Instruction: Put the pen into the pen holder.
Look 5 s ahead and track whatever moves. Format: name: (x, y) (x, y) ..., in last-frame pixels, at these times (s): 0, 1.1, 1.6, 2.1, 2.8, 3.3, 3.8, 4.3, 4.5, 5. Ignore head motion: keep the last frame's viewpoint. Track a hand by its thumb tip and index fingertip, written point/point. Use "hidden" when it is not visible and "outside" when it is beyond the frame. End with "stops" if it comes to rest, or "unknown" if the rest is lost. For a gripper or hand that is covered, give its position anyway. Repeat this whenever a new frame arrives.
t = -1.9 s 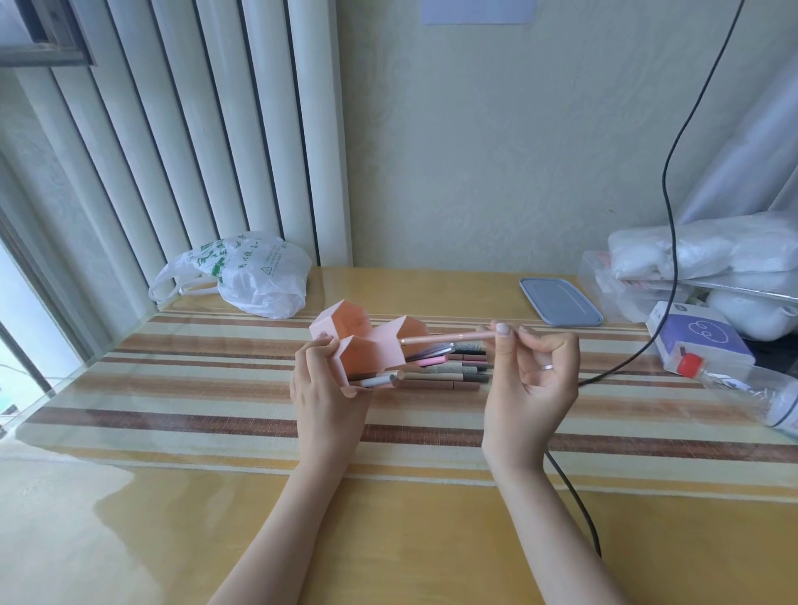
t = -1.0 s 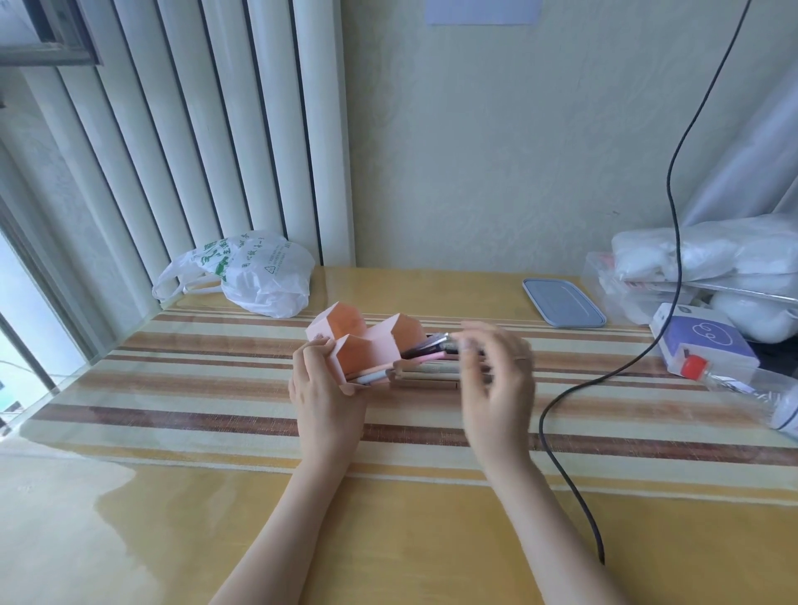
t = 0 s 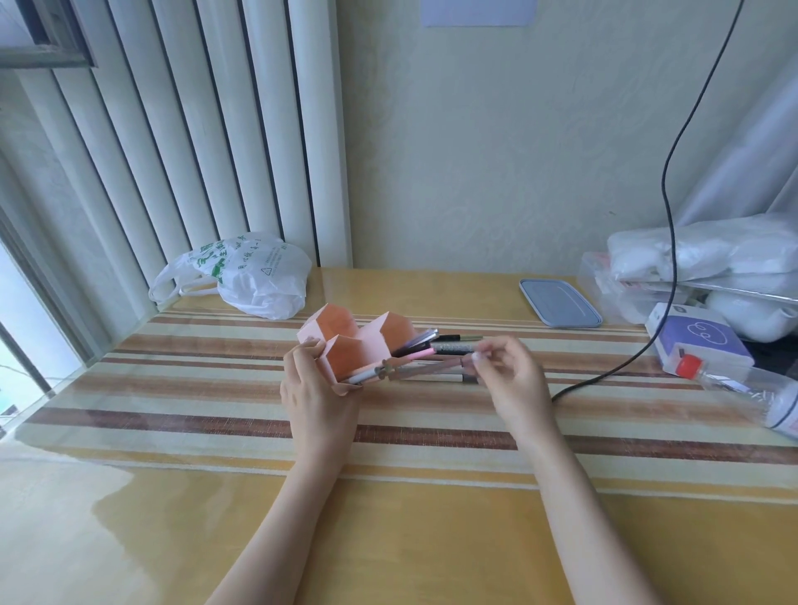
brown pen: (433, 367) (377, 375) hidden hidden hidden hidden hidden hidden hidden hidden
white pen with gray cap: (439, 378) (439, 378) (439, 378) (439, 392) (499, 339) (396, 367) (374, 387) (360, 379) stops
silver-white pen: (434, 371) (434, 371) (434, 371) (434, 371) (434, 371) (434, 371) (434, 371) (434, 371) (436, 381) (434, 388)
left hand: (351, 386)/(325, 348) (363, 393)/(339, 348) (350, 386)/(326, 347) (351, 384)/(325, 348) (367, 392)/(341, 350) (357, 395)/(344, 352) (363, 388)/(342, 350) (355, 385)/(329, 350) (356, 382)/(330, 350) (362, 378)/(331, 348)
right hand: (475, 354)/(474, 349) (434, 353)/(417, 351) (491, 392)/(473, 356) (470, 389)/(469, 386) (543, 327)/(576, 322) (416, 362)/(431, 367) (431, 353)/(416, 348) (479, 393)/(470, 355) (474, 386)/(467, 362) (466, 384)/(454, 368)

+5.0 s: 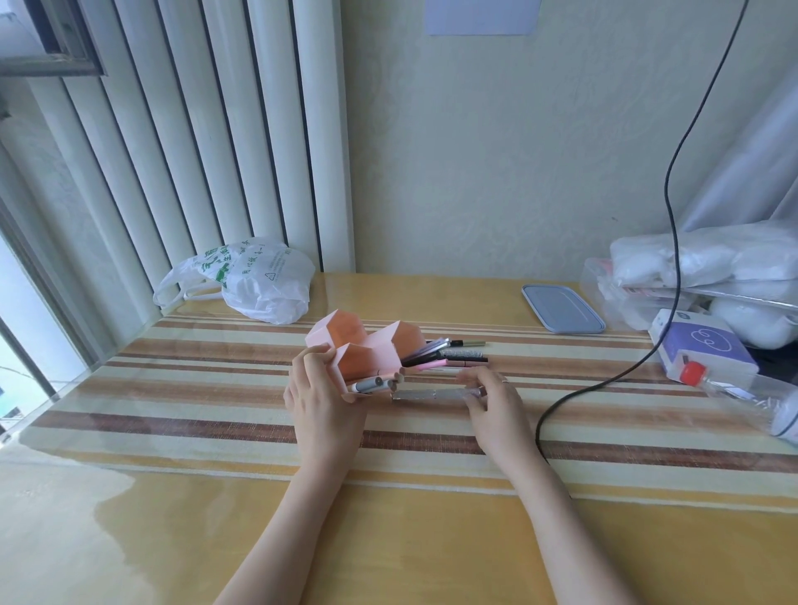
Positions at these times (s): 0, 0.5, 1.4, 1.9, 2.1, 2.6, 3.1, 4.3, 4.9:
silver-white pen: (436, 394) (453, 381) (411, 362) (370, 373) (369, 372) (368, 370) (368, 370) (369, 372) hidden
slim beige pen with dark cap: hidden hidden hidden hidden hidden (442, 370) (439, 383) (480, 341) (371, 374)
right hand: (469, 390)/(457, 374) (468, 369)/(468, 370) (446, 351)/(463, 367) (409, 367)/(393, 360) (465, 356)/(454, 337) (471, 388)/(468, 354) (475, 390)/(471, 370) (518, 335)/(538, 336) (392, 376)/(387, 370)

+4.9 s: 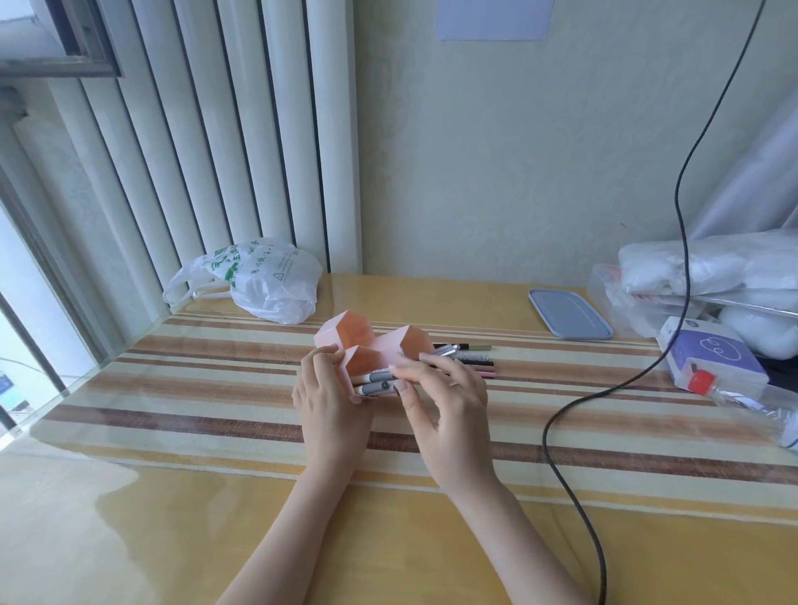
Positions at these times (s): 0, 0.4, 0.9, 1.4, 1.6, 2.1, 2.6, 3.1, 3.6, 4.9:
pink hexagonal pen holder: (367, 355) (364, 354) (363, 353) (364, 353) (363, 354) (363, 354) (363, 353) (348, 348) (350, 349) (359, 355)
pink and silver pen: (456, 374) (456, 374) (447, 383) (433, 400) (456, 384) (506, 336) (427, 364) (395, 335) (399, 337) (425, 363)
dusty rose pen: hidden hidden hidden hidden hidden hidden hidden (446, 371) (444, 377) (463, 312)
left hand: (374, 384)/(343, 353) (367, 390)/(338, 355) (376, 385)/(340, 354) (375, 389)/(338, 353) (369, 389)/(339, 354) (371, 386)/(339, 353) (367, 390)/(338, 352) (366, 368)/(319, 364) (365, 371)/(318, 359) (367, 383)/(335, 355)
right hand: (399, 378)/(394, 372) (481, 381)/(485, 345) (470, 393)/(486, 363) (479, 396)/(474, 395) (478, 380)/(472, 381) (557, 336)/(600, 337) (452, 358)/(447, 356) (491, 386)/(485, 357) (485, 383)/(480, 383) (508, 331)/(506, 334)

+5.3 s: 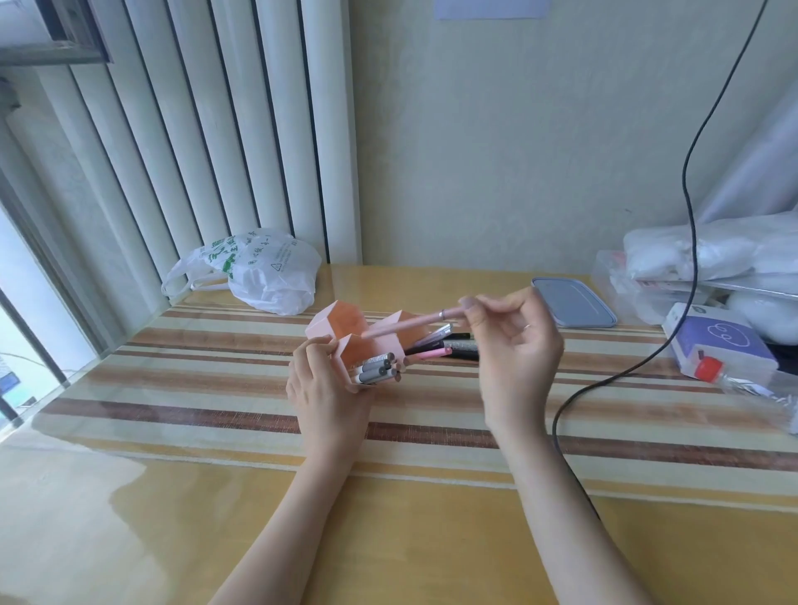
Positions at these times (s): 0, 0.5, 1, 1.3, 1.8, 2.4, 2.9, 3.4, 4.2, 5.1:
pink and silver pen: (426, 354) (423, 350) (412, 340) (413, 341) (417, 344) (423, 352) (413, 341) (414, 341) (406, 333) (414, 342)
black pen: (455, 355) (455, 355) (448, 361) (446, 372) (451, 345) (412, 321) (358, 349) (358, 350) (351, 349) (360, 350)
white patterned pen: (455, 346) (455, 346) (455, 346) (455, 346) (455, 346) (455, 346) (455, 346) (448, 355) (495, 348) (456, 355)
left hand: (370, 375)/(335, 343) (367, 373)/(328, 344) (357, 373)/(321, 343) (358, 373)/(322, 342) (362, 372)/(325, 343) (369, 372)/(331, 344) (357, 374)/(321, 343) stops
right hand: (465, 301)/(486, 314) (473, 330)/(465, 312) (496, 379)/(486, 346) (497, 380)/(479, 369) (494, 305)/(499, 301) (458, 294)/(463, 291) (463, 309)/(454, 292) (478, 361)/(477, 338) (502, 355)/(491, 352) (483, 341)/(490, 328)

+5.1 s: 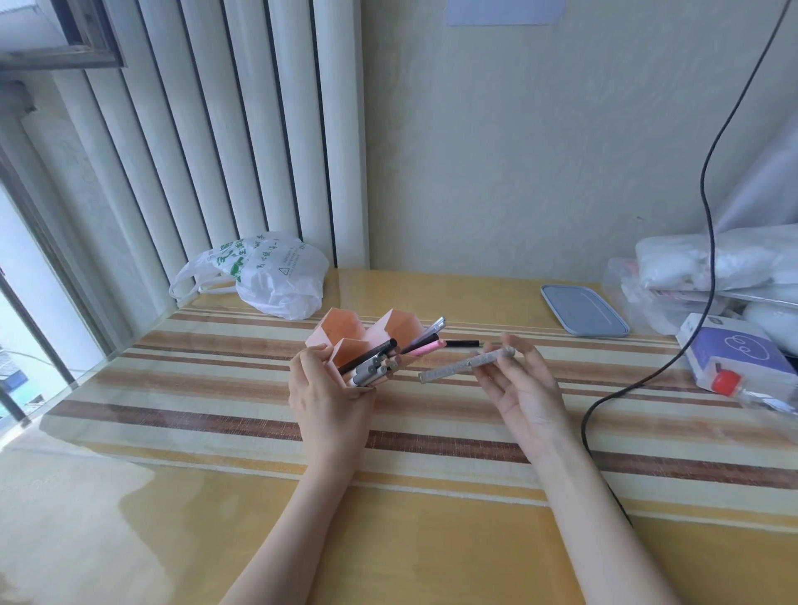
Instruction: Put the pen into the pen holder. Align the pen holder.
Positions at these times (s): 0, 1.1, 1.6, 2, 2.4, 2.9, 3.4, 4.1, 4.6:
pink hexagonal pen holder: (360, 348) (371, 351) (363, 348) (357, 344) (361, 345) (368, 345) (366, 349) (442, 384) (453, 395)
pink and silver pen: (423, 349) hidden (426, 353) (414, 344) (424, 349) (431, 351) (446, 344) (470, 333) (502, 352)
black pen: (368, 357) (393, 368) (377, 357) (366, 350) (376, 352) (383, 352) (396, 349) (418, 343) (419, 343)
white patterned pen: (466, 364) (396, 356) (360, 363) (353, 357) (361, 358) (367, 359) hidden hidden hidden
black and gold pen: (464, 343) (464, 343) (464, 343) (462, 356) (462, 335) (425, 300) (367, 354) hidden hidden
left hand: (365, 382)/(330, 351) (364, 380)/(349, 351) (369, 380)/(334, 350) (360, 382)/(328, 351) (365, 382)/(334, 348) (372, 384)/(342, 351) (378, 386)/(347, 352) (445, 397)/(404, 378) (454, 411)/(413, 382)
right hand: (494, 351)/(501, 336) (417, 349)/(431, 362) (501, 357)/(486, 321) (489, 357)/(480, 349) (465, 335)/(476, 333) (447, 281)/(474, 263) (376, 335)/(379, 338) (511, 292)/(439, 313) (523, 324)/(479, 324)

